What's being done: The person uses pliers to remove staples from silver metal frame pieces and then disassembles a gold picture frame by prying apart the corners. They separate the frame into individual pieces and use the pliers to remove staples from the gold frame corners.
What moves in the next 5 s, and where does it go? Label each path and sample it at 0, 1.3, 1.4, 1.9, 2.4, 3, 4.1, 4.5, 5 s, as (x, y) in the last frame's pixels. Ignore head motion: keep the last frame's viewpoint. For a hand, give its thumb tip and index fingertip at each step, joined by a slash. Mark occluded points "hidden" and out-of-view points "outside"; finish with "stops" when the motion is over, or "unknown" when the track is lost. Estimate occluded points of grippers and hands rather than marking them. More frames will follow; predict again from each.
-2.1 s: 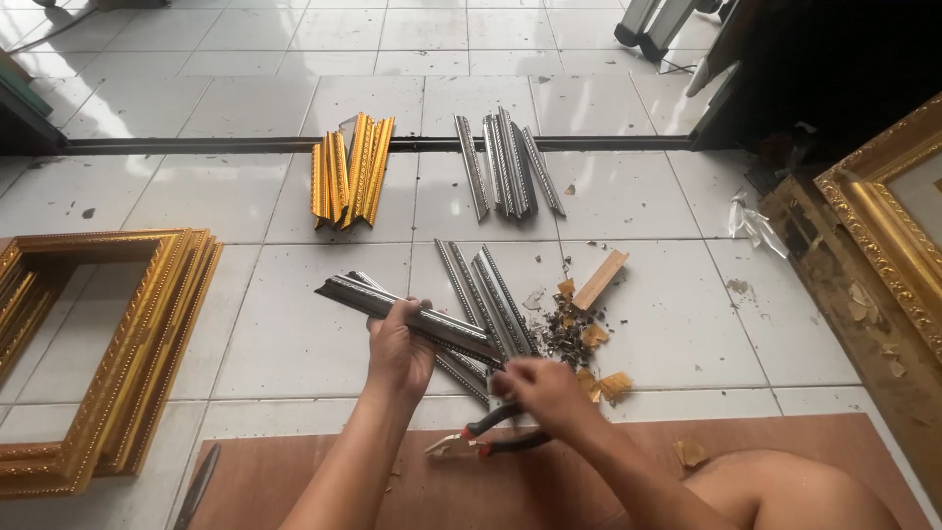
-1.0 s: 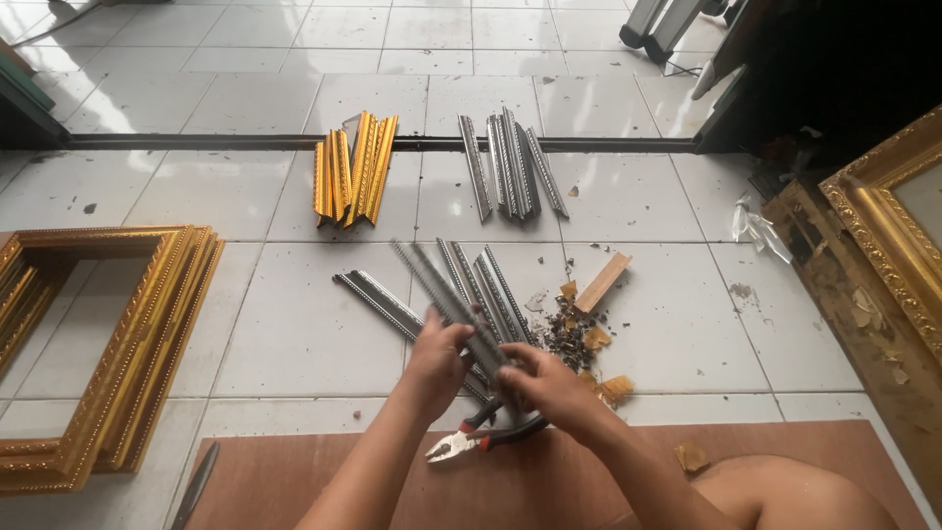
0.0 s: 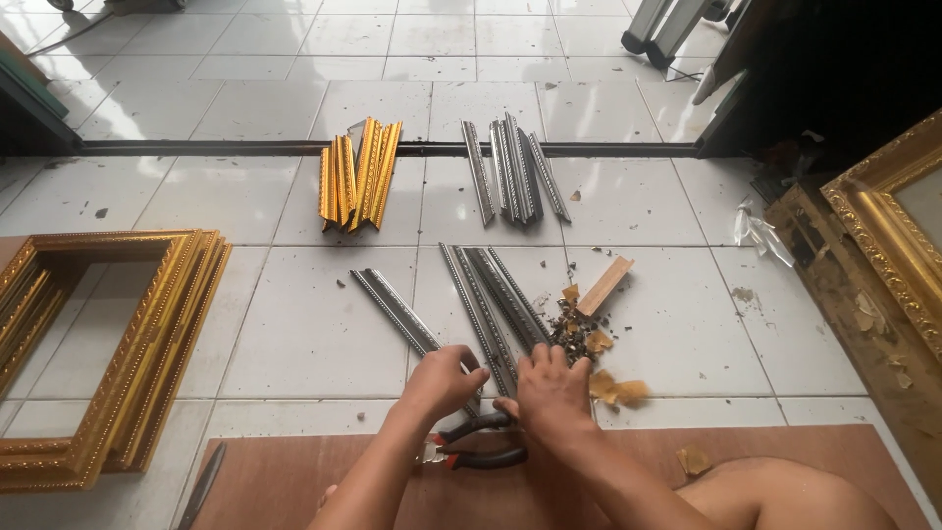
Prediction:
pliers with black and orange handles: (464, 446) (509, 416) (528, 388) (541, 380) (544, 367) (548, 372) (552, 367) (554, 358) (542, 369)
silver frame strip: (477, 317) (387, 308) (390, 306) (412, 297) (412, 294) (407, 298) stops
left hand: (485, 372)/(476, 372) (432, 298)/(432, 304) (437, 300)/(438, 305) (449, 305)/(448, 313) (444, 303)/(445, 313) (443, 300)/(439, 310) (447, 311)/(445, 322) (442, 307)/(434, 314) (445, 306)/(441, 314)
right hand: (495, 403)/(529, 370) (510, 388)/(510, 420) (532, 359)/(511, 362) (539, 393)/(523, 385) (539, 389)/(529, 403) (544, 392)/(555, 416) (559, 397)/(543, 384) (535, 394)/(551, 390) (536, 383)/(534, 378)

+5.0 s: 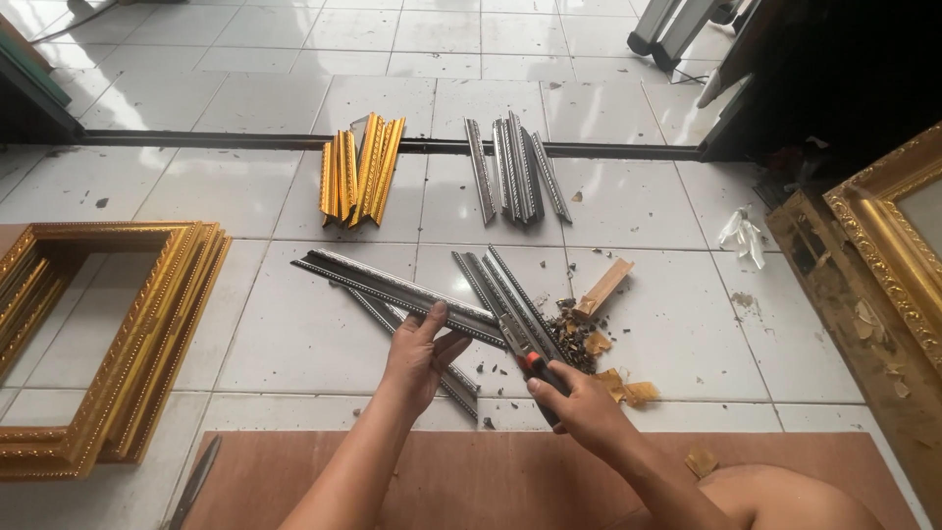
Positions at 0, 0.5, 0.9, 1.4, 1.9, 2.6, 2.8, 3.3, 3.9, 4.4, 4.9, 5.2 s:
pliers with black and orange handles: (534, 368) (530, 372) (532, 377) (532, 386) (533, 385) (536, 376) (536, 378) (536, 378) (537, 390) (542, 384) (554, 362) (556, 363)
right hand: (530, 382)/(529, 377) (531, 400)/(539, 407) (542, 411)/(541, 420) (524, 395)/(520, 413) (529, 405)/(514, 382) (526, 406)/(523, 378) (534, 411)/(540, 414) (528, 402)/(551, 418) (538, 417)/(525, 390) (541, 412)/(523, 384) (536, 388)/(560, 390) (549, 391)/(546, 374)

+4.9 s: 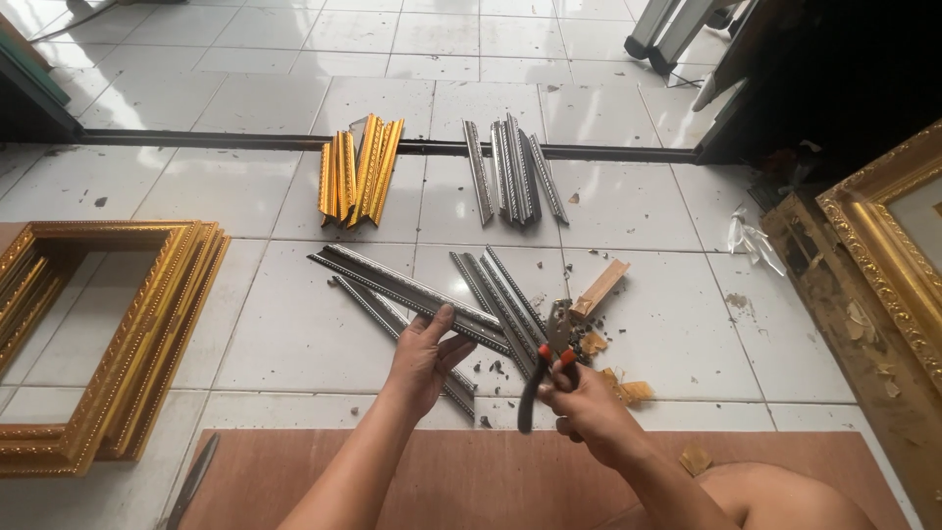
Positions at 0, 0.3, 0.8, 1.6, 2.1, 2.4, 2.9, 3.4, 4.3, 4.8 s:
pliers with black and orange handles: (552, 361) (554, 362) (525, 368) (526, 388) (515, 432) (515, 432) (515, 432) (515, 432) (515, 432) (508, 427)
silver frame strip: (411, 297) (408, 299) (398, 298) (406, 299) (412, 304) (430, 296) (451, 337) (440, 344) (450, 338) (450, 338)
silver frame strip: (517, 299) (517, 299) (517, 299) (517, 299) (517, 299) (517, 299) (519, 300) (530, 299) (449, 305) (413, 327)
left hand: (448, 307)/(446, 311) (447, 306)/(444, 313) (438, 303)/(427, 308) (441, 304)/(441, 310) (453, 314)/(452, 321) (472, 321)/(474, 327) (478, 353)/(446, 345) (440, 349)/(423, 343) (451, 274)/(450, 285) (447, 336)/(438, 312)
right hand: (534, 387)/(558, 389) (546, 389)/(544, 373) (526, 378)/(515, 372) (523, 395)/(518, 388) (523, 371)/(518, 379) (511, 374)/(520, 396) (560, 365)/(564, 351) (566, 348)/(556, 353) (516, 380)/(483, 374) (540, 465)/(536, 443)

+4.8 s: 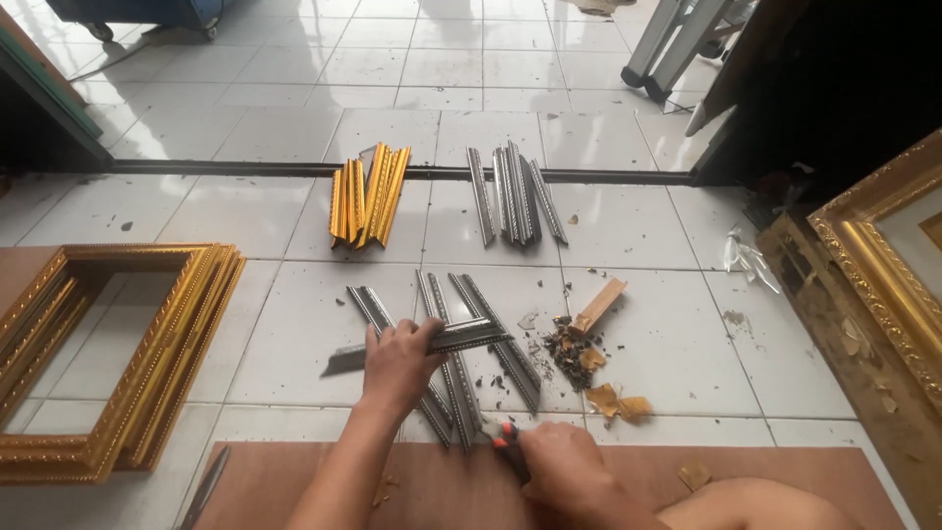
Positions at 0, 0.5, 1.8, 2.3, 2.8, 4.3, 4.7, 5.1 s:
pliers with black and orange handles: (509, 445) (550, 381) (536, 373) (535, 374) (534, 383) (525, 394) stops
left hand: (450, 356)/(442, 333) (440, 351)/(452, 320) (443, 358)/(457, 326) (443, 358)/(456, 327) (448, 356)/(459, 324) (443, 352)/(453, 351) (448, 369)/(454, 352) (458, 373)/(458, 351)
right hand: (541, 484)/(537, 462) (550, 371)/(547, 399) (534, 406)/(566, 409) (537, 399)/(545, 413) (547, 415)/(554, 421) (534, 415)/(519, 418) (533, 429)/(531, 413) (526, 401)/(543, 410)

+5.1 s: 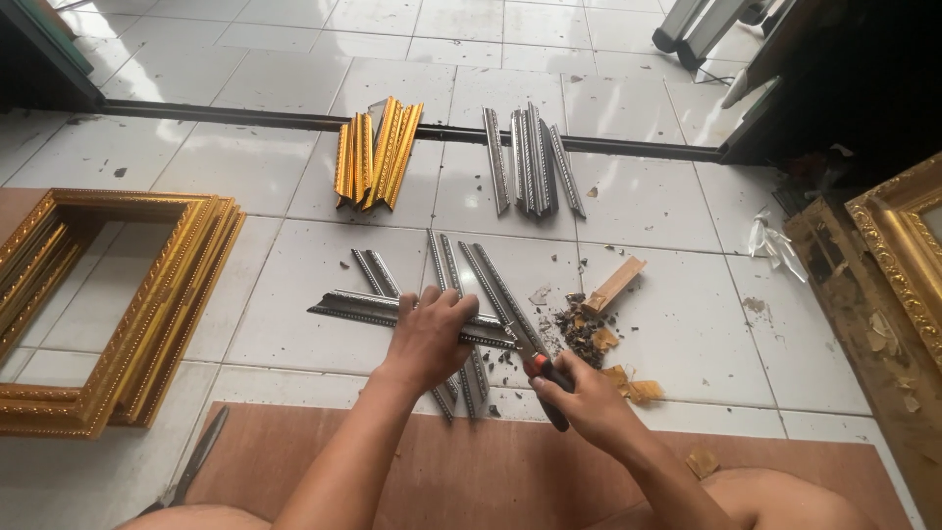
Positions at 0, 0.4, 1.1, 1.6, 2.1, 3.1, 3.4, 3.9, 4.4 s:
pliers with black and orange handles: (542, 375) (542, 369) (547, 380) (544, 423) stops
silver frame strip: (400, 324) (400, 324) (400, 324) (400, 324) (400, 324) (397, 330) (400, 323) (475, 314) (536, 309)
silver frame strip: (412, 318) (415, 325) (420, 326) (490, 321) (513, 328) (509, 309) (498, 315) stops
left hand: (465, 346)/(467, 324) (466, 349)/(470, 327) (496, 340)/(475, 315) (505, 323)/(502, 331) (522, 328)/(515, 343) (446, 344)/(377, 316) (420, 335)/(397, 332) (484, 314)/(469, 319) (464, 362)/(484, 322)
right hand: (536, 380)/(553, 390) (536, 385)/(559, 390) (535, 383)/(540, 378) (530, 353)/(523, 343) (536, 333)/(537, 341) (524, 371)/(540, 318) (517, 385)/(531, 328) (498, 368)/(497, 366) (570, 314)/(566, 309)

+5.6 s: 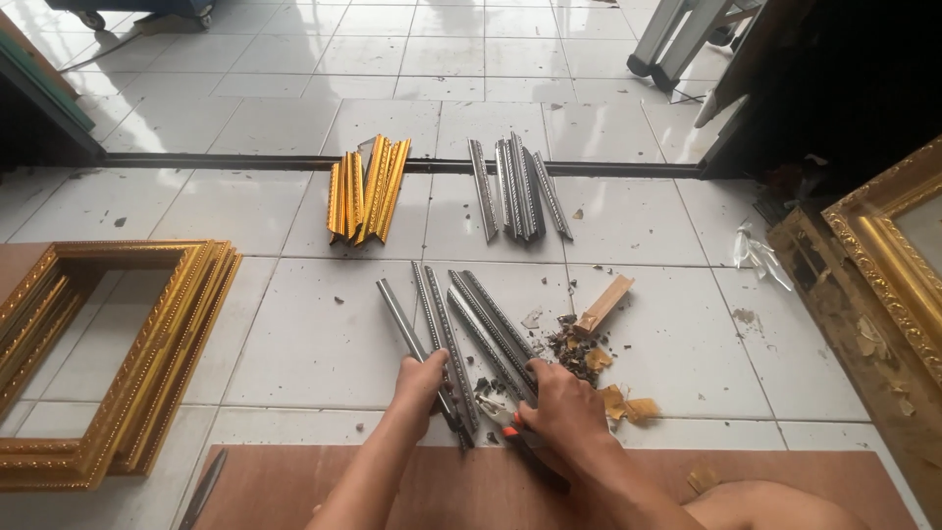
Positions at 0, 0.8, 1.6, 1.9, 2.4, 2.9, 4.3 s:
silver frame strip: (503, 322) (503, 322) (503, 322) (503, 322) (503, 322) (511, 330) (376, 239)
silver frame strip: (422, 358) (436, 342) (489, 350) (512, 342) (466, 349) (443, 343) (419, 268)
silver frame strip: (445, 342) (445, 342) (441, 346) (458, 341) (466, 345) (466, 358) (339, 231)
silver frame strip: (492, 342) (461, 340) (500, 347) (520, 340) (472, 358) (452, 347) (419, 267)
left hand: (444, 354)/(432, 363) (474, 339)/(458, 342) (463, 382)/(427, 371) (468, 367)/(484, 363) (495, 364)/(450, 352) (473, 351)/(447, 354) (251, 244)/(273, 230)
right hand: (519, 408)/(532, 364) (506, 372)/(509, 412) (510, 404)/(497, 401) (528, 389)/(512, 391) (507, 369)/(508, 366) (553, 358)/(532, 367) (409, 294)/(431, 295)

